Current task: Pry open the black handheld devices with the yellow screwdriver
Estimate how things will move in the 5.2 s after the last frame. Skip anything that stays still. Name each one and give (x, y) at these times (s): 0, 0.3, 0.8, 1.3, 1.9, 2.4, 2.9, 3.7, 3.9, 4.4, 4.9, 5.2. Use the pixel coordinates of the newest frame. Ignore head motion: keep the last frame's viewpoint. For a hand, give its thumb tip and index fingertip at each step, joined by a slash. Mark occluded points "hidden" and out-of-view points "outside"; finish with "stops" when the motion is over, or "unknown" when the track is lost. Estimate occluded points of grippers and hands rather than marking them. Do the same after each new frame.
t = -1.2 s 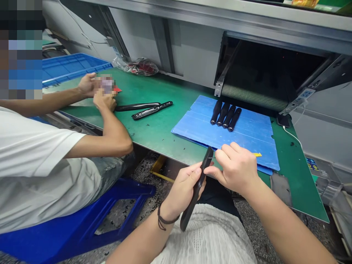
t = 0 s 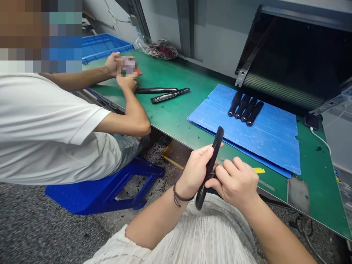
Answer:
yellow-handled screwdriver: (243, 171) (240, 175) (230, 184) (210, 175) (223, 197) (219, 193) (238, 181) (238, 184) (239, 178) (262, 174) (265, 178) (263, 178)
black handheld device shell: (210, 168) (209, 166) (198, 156) (186, 148) (198, 159) (201, 189) (203, 188) (212, 185) (214, 182) (218, 186) (218, 184) (213, 194)
left hand: (216, 145)/(223, 144) (214, 144)/(221, 143) (195, 133)/(204, 133) (179, 129)/(188, 129) (186, 137)/(172, 123) (202, 172)/(197, 184) (201, 171)/(197, 183) (213, 171)/(213, 186) (211, 173)/(208, 188) (214, 178)/(208, 190) (218, 176)/(215, 189) (219, 171)/(220, 190)
right hand: (204, 183)/(221, 177) (202, 190)/(218, 182) (192, 202)/(212, 193) (218, 183)/(207, 171) (206, 195)/(208, 194) (204, 226)/(214, 196) (200, 211)/(223, 199) (228, 184)/(230, 180) (228, 196)/(232, 179) (222, 201)/(242, 189) (223, 191)/(239, 185) (222, 194)/(236, 183)

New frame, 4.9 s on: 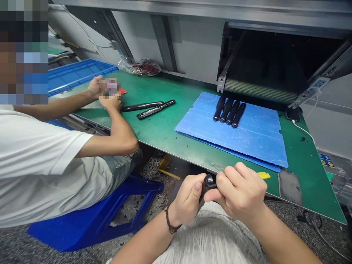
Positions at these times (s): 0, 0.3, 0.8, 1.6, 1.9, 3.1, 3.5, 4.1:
yellow-handled screwdriver: (245, 177) (243, 177) (231, 185) (221, 196) (223, 195) (209, 202) (206, 199) (226, 190)
black handheld device shell: (205, 191) (200, 202) (199, 194) (187, 177) (181, 173) (181, 186) stops
left hand: (201, 182)/(203, 196) (202, 178)/(208, 196) (195, 159)/(199, 183) (177, 141)/(185, 163) (166, 144)/(177, 154) (188, 185)/(182, 194) (190, 186)/(184, 193) (186, 181)/(182, 192)
right hand: (204, 197)/(224, 188) (204, 200)/(221, 187) (196, 209)/(213, 195) (182, 232)/(205, 212) (185, 216)/(203, 208) (198, 219)/(198, 192) (188, 232)/(207, 205) (190, 218)/(212, 205)

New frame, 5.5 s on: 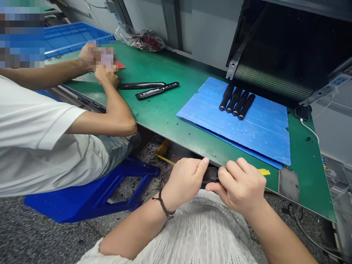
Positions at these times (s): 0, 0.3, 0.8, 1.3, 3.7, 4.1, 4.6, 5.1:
yellow-handled screwdriver: (247, 173) (253, 173) (229, 175) (216, 188) (249, 171) (245, 170) (240, 170) (254, 160)
black handheld device shell: (202, 175) (206, 172) (199, 175) (199, 184) hidden (206, 196) (211, 168) (215, 165)
left hand: (209, 158)/(195, 178) (214, 163)/(204, 183) (201, 167)/(196, 175) (201, 179)/(194, 181) unknown
right hand: (207, 187)/(226, 180) (210, 182)/(229, 178) (221, 192)/(223, 179) (208, 206)/(221, 195) (210, 214)/(233, 189) (213, 194)/(231, 193) (222, 171)/(228, 170) (237, 153)/(242, 152)

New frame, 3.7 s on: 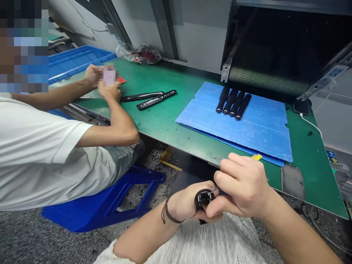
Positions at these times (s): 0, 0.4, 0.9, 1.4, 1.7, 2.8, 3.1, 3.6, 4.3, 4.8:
yellow-handled screwdriver: (242, 170) (240, 169) (237, 170) (250, 159) (264, 157) (274, 184) (251, 185) (238, 206) (225, 184) (231, 167)
black handheld device shell: hidden (204, 197) (209, 170) (213, 167) (177, 114) (162, 102) stops
black handheld device shell: (223, 100) (223, 100) (223, 100) (223, 100) (223, 100) (223, 104) (228, 141) (206, 156) (203, 158) (200, 164)
right hand: (205, 214)/(229, 189) (210, 195)/(228, 193) (220, 172)/(225, 170) (233, 153)/(239, 152) (250, 154)/(255, 156) (261, 177)/(263, 174) (233, 181)/(230, 176) (221, 206)/(216, 205) (207, 178)/(205, 184) (228, 167)/(223, 165)

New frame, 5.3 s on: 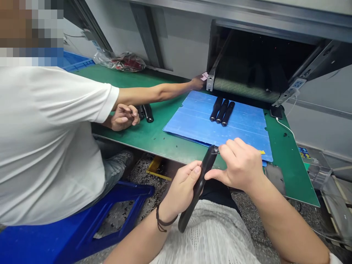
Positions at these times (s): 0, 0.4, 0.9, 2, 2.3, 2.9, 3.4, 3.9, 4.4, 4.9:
yellow-handled screwdriver: (246, 152) (239, 161) (225, 171) (215, 190) (217, 192) (199, 191) (210, 206) (214, 196) (218, 187) (215, 181)
black handheld device shell: (198, 188) (199, 185) (196, 179) (182, 167) (181, 167) (167, 164) (174, 196) (178, 202) (181, 198) (191, 199)
left hand: (200, 166)/(204, 177) (201, 161)/(206, 172) (196, 153)/(199, 165) (176, 145)/(184, 152) (173, 147)/(181, 151) (155, 148)/(163, 151) (182, 194)/(183, 194) (178, 189)/(177, 199) (176, 183)/(178, 198) (192, 184)/(195, 196)
right hand: (203, 172)/(225, 161) (202, 176)/(221, 170) (190, 195)/(209, 182) (179, 218)/(199, 205) (181, 211)/(199, 205) (188, 197)/(186, 178) (195, 220)/(197, 208) (174, 242)/(195, 211) (178, 216)/(197, 203) (202, 190)/(204, 190)

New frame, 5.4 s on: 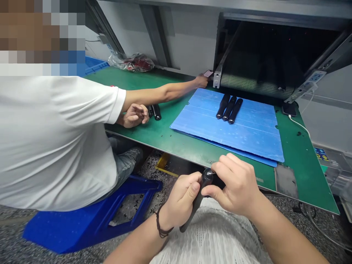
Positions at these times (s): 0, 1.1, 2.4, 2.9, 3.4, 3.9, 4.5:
yellow-handled screwdriver: (217, 175) (225, 181) (216, 190) (217, 194) (208, 180) (256, 134) (273, 76)
black handheld device shell: (198, 197) (195, 191) (186, 170) (183, 163) (168, 129) (160, 116) (153, 103)
left hand: (199, 183)/(200, 195) (191, 161)/(197, 179) (180, 137)/(190, 152) (171, 136)/(181, 144) (161, 108)/(169, 116) unknown
right hand: (201, 191)/(219, 179) (190, 203)/(207, 189) (181, 224)/(201, 202) (185, 210)/(200, 201) (226, 189)/(205, 165) (253, 136)/(250, 125) (272, 73)/(268, 74)

